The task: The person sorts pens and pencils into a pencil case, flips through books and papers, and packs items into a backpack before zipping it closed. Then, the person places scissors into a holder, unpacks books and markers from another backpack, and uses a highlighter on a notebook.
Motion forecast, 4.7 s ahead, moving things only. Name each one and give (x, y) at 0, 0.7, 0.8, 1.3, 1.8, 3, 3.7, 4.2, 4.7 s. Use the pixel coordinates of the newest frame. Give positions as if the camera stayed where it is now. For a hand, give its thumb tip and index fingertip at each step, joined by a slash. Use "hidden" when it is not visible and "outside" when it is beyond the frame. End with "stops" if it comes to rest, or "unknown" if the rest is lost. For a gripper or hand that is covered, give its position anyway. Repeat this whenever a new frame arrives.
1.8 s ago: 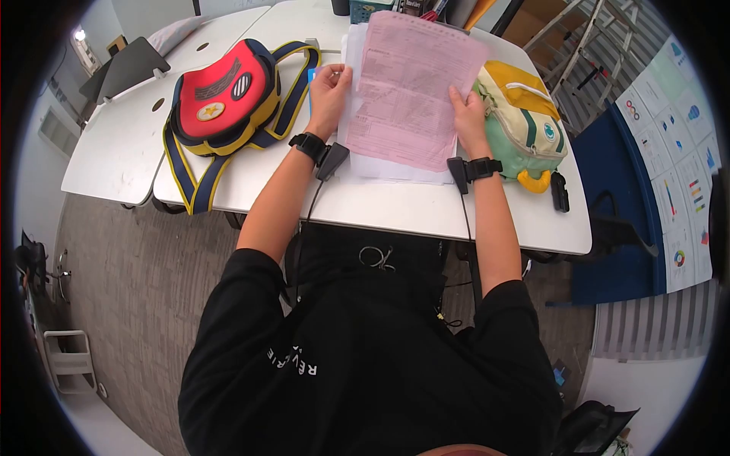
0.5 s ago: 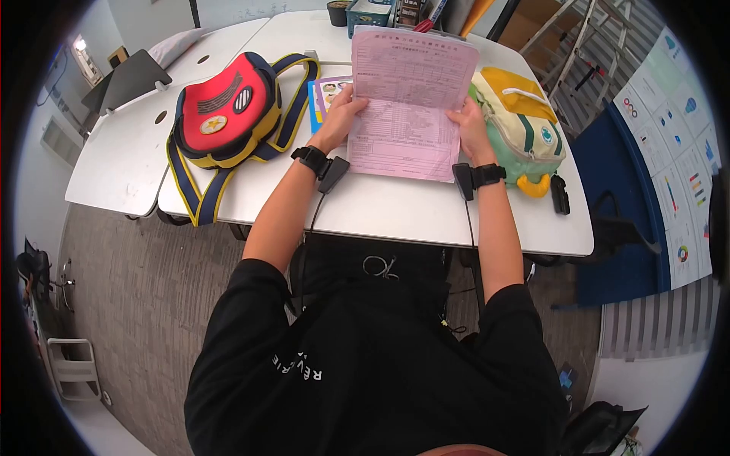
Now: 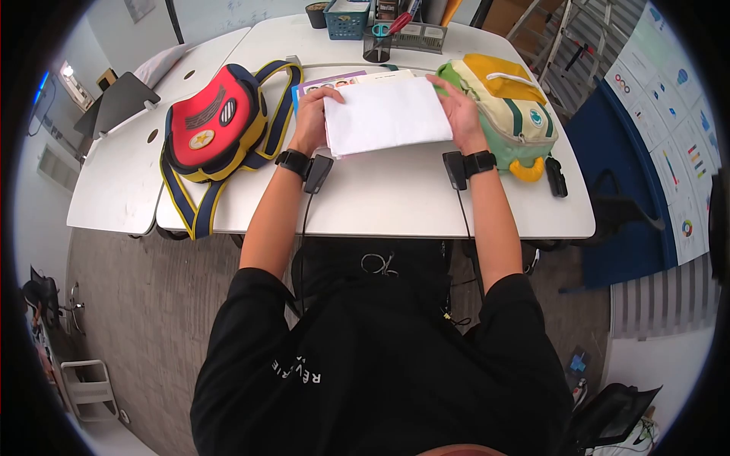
pink and white paper sheets: (388, 114) (407, 80) (414, 71) (416, 97) (422, 98) (440, 100) (440, 100) (440, 100) hidden
purple children's book: (333, 83) (333, 83) (333, 83) (336, 107) (341, 106) (371, 42) (387, 64) (373, 82) (387, 91)
left hand: (331, 101)/(342, 100) (343, 101)/(351, 71) (323, 95)/(321, 78) (332, 120)/(299, 116) (323, 121)/(302, 126) (335, 67)/(332, 61) (406, 118)/(381, 76) (345, 86)/(347, 80) (342, 92)/(349, 86)
right hand: (442, 87)/(427, 80) (424, 89)/(426, 78) (432, 80)/(440, 68) (375, 148)/(370, 115) (390, 143)/(381, 119) (401, 94)/(410, 72) (390, 103)/(420, 62) (399, 108)/(405, 73) (430, 89)/(433, 70)

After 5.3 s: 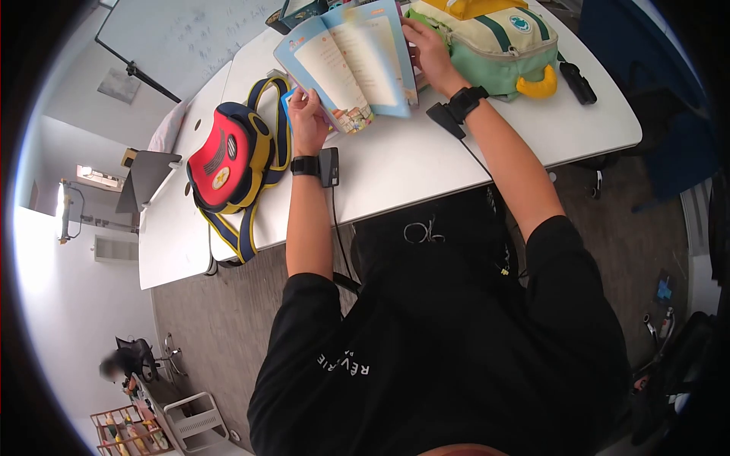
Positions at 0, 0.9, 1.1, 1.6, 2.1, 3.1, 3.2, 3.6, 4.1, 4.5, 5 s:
right hand: (405, 30)/(392, 21) (399, 42)/(398, 4) (398, 40)/(390, 11) (408, 27)/(393, 20) (397, 41)/(398, 6) (398, 43)/(397, 5) (398, 43)/(396, 6) (405, 28)/(393, 13) stops

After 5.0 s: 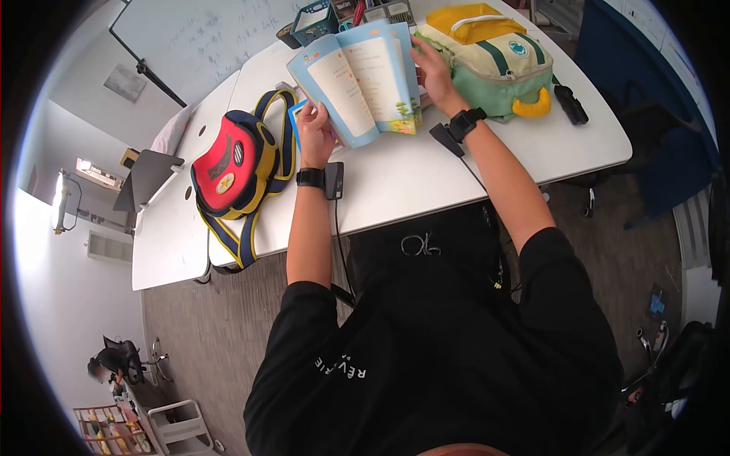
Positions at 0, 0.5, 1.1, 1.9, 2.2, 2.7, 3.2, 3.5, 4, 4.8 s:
right hand: (412, 51)/(403, 40) (413, 49)/(403, 37) (412, 51)/(403, 39) (412, 51)/(403, 39) (412, 51)/(404, 38) (411, 51)/(404, 37) (410, 51)/(403, 37) (406, 57)/(404, 40) (405, 67)/(404, 31) (403, 68)/(403, 38)

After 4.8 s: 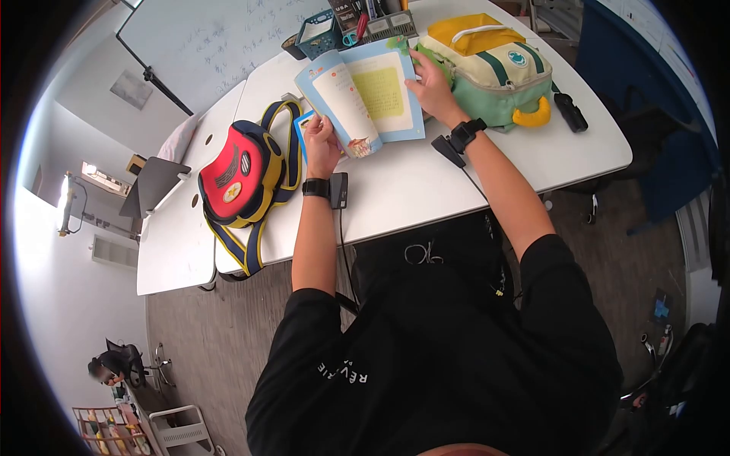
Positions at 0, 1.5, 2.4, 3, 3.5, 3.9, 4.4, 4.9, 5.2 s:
right hand: (405, 80)/(405, 51) (410, 80)/(408, 45) (407, 79)/(403, 48) (408, 78)/(406, 43) (407, 78)/(404, 48) (412, 66)/(407, 45) (408, 81)/(402, 47) (411, 69)/(405, 48) (407, 80)/(406, 45)

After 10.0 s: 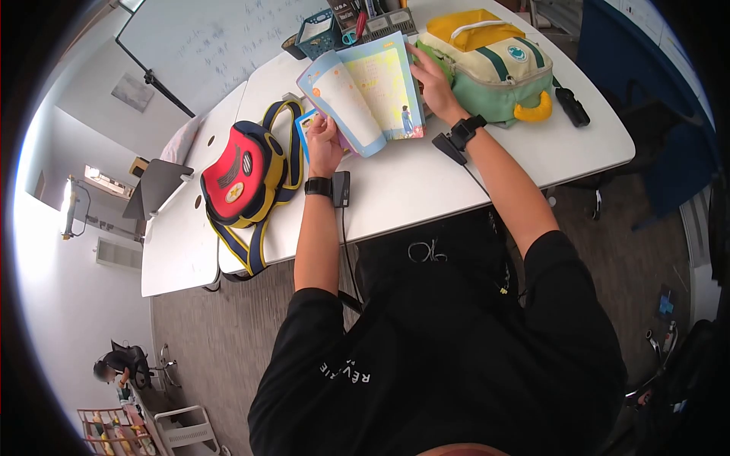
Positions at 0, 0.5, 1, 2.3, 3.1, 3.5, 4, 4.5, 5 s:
purple children's book: (362, 93) (364, 93) (364, 94) (363, 93) (363, 93) (370, 94) (373, 92) (375, 96) (381, 96)
left hand: (333, 119)/(335, 105) (333, 119)/(335, 105) (333, 118)/(336, 104) (331, 118)/(337, 107) (343, 118)/(353, 106) (351, 117)/(356, 107) (350, 119)/(355, 112) (350, 120)/(356, 114) (321, 117)/(356, 109)
right hand: (407, 71)/(406, 44) (407, 75)/(403, 42) (410, 65)/(404, 48) (392, 84)/(401, 45) (370, 110)/(399, 42) (372, 109)/(399, 43) (393, 77)/(402, 48) (410, 64)/(405, 52) (407, 67)/(407, 52)

